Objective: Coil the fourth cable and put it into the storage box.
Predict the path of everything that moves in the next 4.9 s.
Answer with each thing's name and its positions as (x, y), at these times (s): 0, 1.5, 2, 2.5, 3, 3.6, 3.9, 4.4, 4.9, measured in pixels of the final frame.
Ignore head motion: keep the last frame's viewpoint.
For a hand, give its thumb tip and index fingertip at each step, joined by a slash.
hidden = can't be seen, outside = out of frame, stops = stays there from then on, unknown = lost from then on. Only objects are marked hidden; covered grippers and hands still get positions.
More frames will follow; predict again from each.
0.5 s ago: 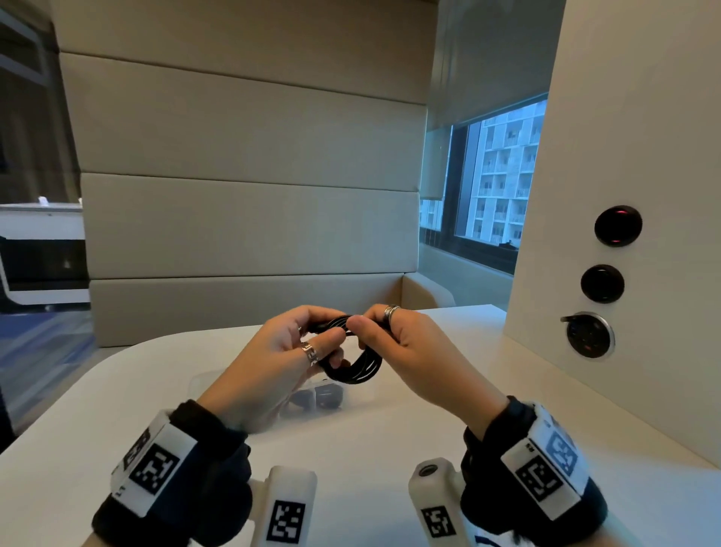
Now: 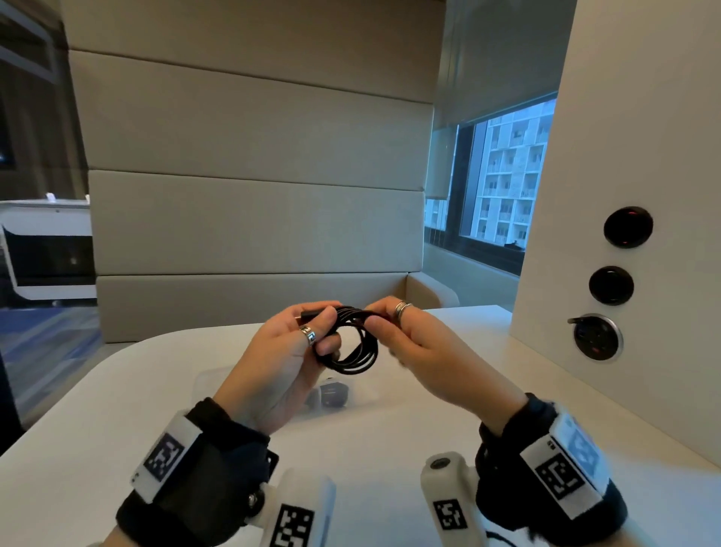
coiled black cable: (348, 339) (348, 344) (325, 334) (323, 324) (342, 333) (343, 324) (329, 319) (332, 341) (302, 348)
left hand: (329, 307)/(343, 302) (326, 310)/(337, 318) (311, 296)/(328, 304) (287, 294)/(303, 297) (329, 312)/(336, 306) (342, 313)/(343, 308) (328, 302)/(341, 300) (328, 312)/(355, 321) (310, 303)/(332, 317)
right hand: (365, 313)/(362, 332) (325, 352)/(328, 338) (319, 358)/(327, 350) (343, 332)/(325, 334) (358, 330)/(341, 334) (354, 328)/(340, 323) (337, 329)/(327, 300) (338, 339)/(331, 329) (315, 374)/(300, 365)

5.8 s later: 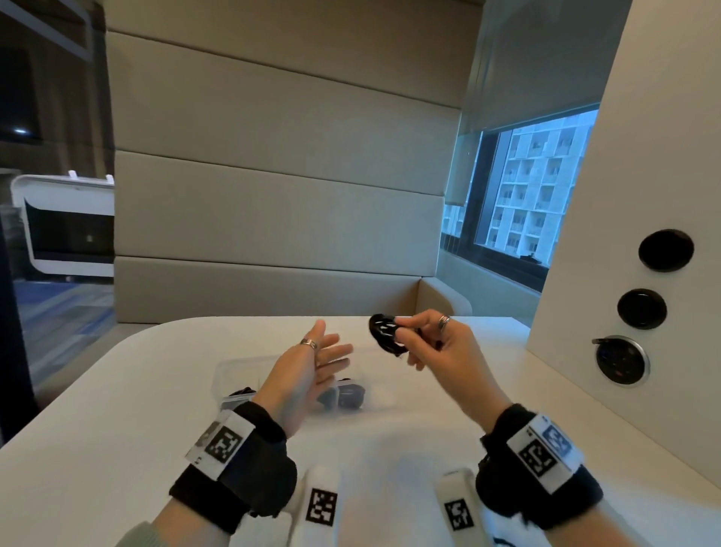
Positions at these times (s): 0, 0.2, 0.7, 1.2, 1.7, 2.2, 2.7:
coiled black cable: (389, 335) (394, 341) (380, 376) (390, 407) stops
left hand: (324, 320)/(348, 337) (318, 371)/(337, 356) (308, 392)/(333, 381) (328, 393)/(344, 399) (335, 386)/(343, 378) (336, 388)/(342, 386) (256, 356)/(251, 343)
right hand: (397, 334)/(393, 331) (403, 332)/(399, 333) (376, 372)/(376, 370) (381, 385)/(380, 391) (385, 383)/(383, 377) (393, 404)/(391, 391) (405, 380)/(409, 381)

